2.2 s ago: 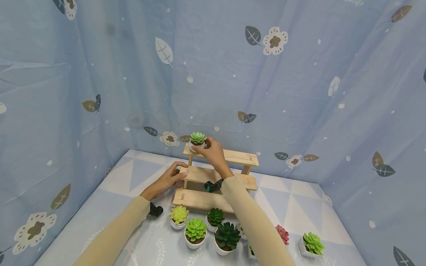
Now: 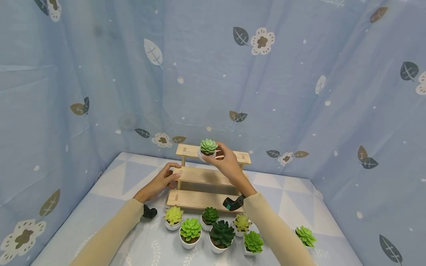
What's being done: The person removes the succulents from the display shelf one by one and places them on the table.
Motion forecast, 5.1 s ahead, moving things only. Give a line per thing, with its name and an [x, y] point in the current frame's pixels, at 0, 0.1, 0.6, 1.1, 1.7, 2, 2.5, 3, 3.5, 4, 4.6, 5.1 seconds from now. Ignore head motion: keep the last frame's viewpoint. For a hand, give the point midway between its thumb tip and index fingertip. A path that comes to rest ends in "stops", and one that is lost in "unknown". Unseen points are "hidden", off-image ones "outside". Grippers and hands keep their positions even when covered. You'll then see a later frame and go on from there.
pale green succulent in round white pot: [208, 150] [209, 151] [214, 155] [220, 164] [229, 171] [235, 176] [245, 183] [253, 194] [264, 203] [271, 216] [277, 227] [284, 242]
right hand: [205, 150] [206, 151] [211, 156] [217, 165] [226, 172] [231, 175] [241, 183] [249, 192] [260, 203] [267, 214] [273, 226] [282, 238]

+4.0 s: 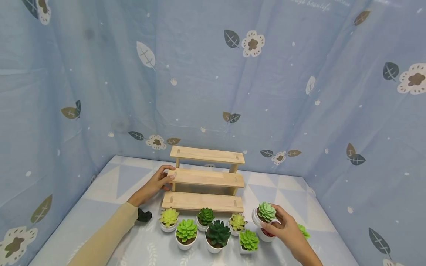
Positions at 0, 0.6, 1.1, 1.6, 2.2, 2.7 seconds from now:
pale green succulent in round white pot: [265, 214] [271, 225] [278, 239] [283, 249] stops
right hand: [261, 212] [267, 224] [276, 236] [280, 248] [279, 250] [278, 251]

